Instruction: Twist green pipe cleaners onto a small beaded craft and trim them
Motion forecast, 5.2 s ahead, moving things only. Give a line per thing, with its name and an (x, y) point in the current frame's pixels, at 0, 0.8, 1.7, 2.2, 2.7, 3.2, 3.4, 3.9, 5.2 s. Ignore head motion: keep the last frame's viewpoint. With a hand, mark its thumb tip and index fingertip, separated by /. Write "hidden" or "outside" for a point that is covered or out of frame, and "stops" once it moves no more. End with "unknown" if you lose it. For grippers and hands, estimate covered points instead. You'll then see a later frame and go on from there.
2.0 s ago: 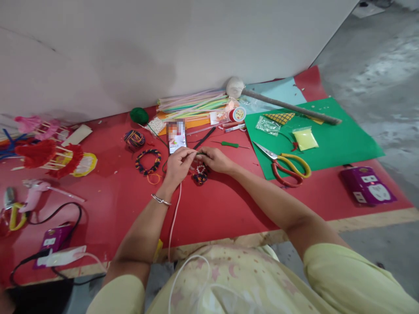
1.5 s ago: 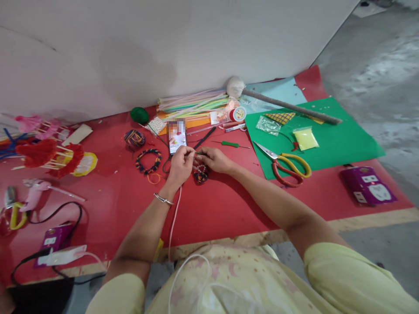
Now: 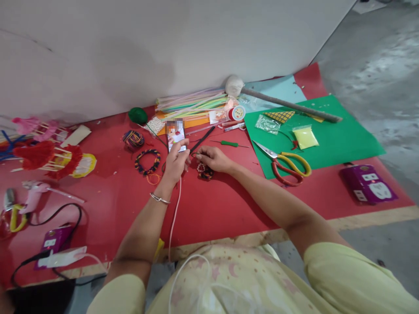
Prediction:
small green craft piece on a thin stem: hidden hidden (204, 155) (196, 149) (198, 153) (195, 166) (192, 170) (195, 155) (195, 152)
left hand: (190, 151)/(190, 142) (193, 151)/(195, 153) (185, 145)/(185, 145) (200, 152)/(198, 154) (202, 157)/(200, 161) (198, 156)/(198, 155) (191, 147)/(198, 146) (193, 148)/(202, 150) (196, 153)/(198, 151)
right hand: (196, 156)/(198, 160) (196, 146)/(197, 160) (203, 141)/(203, 145) (201, 144)/(201, 149) (206, 136)/(206, 141) (206, 137)/(206, 142) (201, 144)/(200, 146) (199, 146)/(197, 148) (196, 149)/(198, 149)

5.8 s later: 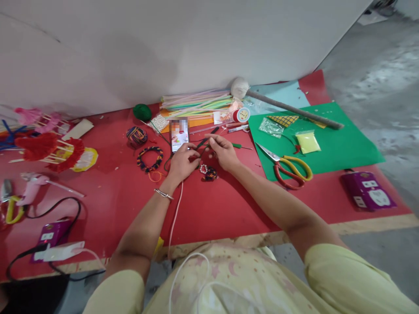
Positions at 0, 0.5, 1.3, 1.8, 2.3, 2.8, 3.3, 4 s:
small green craft piece on a thin stem: (198, 153) (198, 153) (199, 154) (199, 155) (200, 155) (201, 156) (197, 155) (182, 146)
left hand: (200, 159)/(200, 157) (197, 155)/(199, 155) (197, 159)/(200, 157) (203, 148)/(205, 154) (203, 152)/(204, 156) (199, 152)/(196, 146) (204, 159)/(204, 156) (187, 144)/(182, 137)
right hand: (210, 140)/(206, 136) (215, 136)/(214, 134) (218, 133)/(217, 134) (202, 150)/(199, 149) (204, 145)/(200, 149) (206, 141)/(202, 138) (200, 146)/(200, 142) (201, 151)/(198, 150)

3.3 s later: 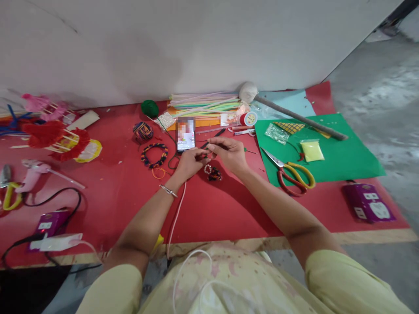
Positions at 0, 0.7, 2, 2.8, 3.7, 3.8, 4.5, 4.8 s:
small green craft piece on a thin stem: (204, 154) (188, 144) (188, 141) stops
left hand: (209, 159)/(209, 156) (194, 142)/(189, 135) (187, 136)/(186, 143) (187, 137)/(186, 143) (191, 141)/(186, 144) (192, 141)/(187, 144) (194, 144)/(189, 144) (194, 145)/(191, 145)
right hand: (209, 145)/(209, 141) (207, 151)/(205, 150) (206, 154)/(202, 153) stops

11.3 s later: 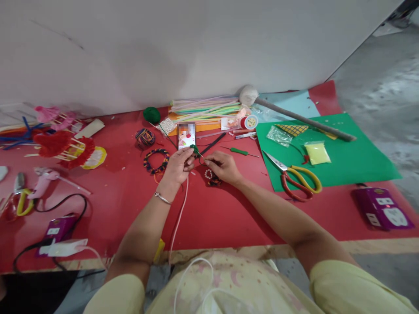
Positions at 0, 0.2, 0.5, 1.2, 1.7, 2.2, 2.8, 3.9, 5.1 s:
small green craft piece on a thin stem: (194, 149) (195, 149) (195, 150) (195, 150) (195, 150) (195, 151) (195, 151) (197, 148) (202, 145)
left hand: (195, 152)/(190, 152) (195, 151)/(190, 153) (197, 152)/(192, 153) (193, 150)/(189, 152) (194, 150)/(191, 153) (193, 151)/(190, 153) (196, 153)/(192, 155) (203, 152)/(200, 157) (205, 154)/(202, 153)

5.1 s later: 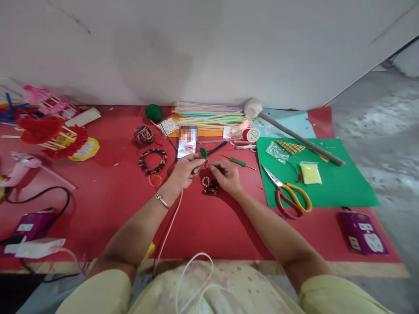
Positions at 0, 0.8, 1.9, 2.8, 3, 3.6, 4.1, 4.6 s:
left hand: (206, 162)/(203, 160) (204, 159)/(199, 160) (197, 154)/(193, 158) stops

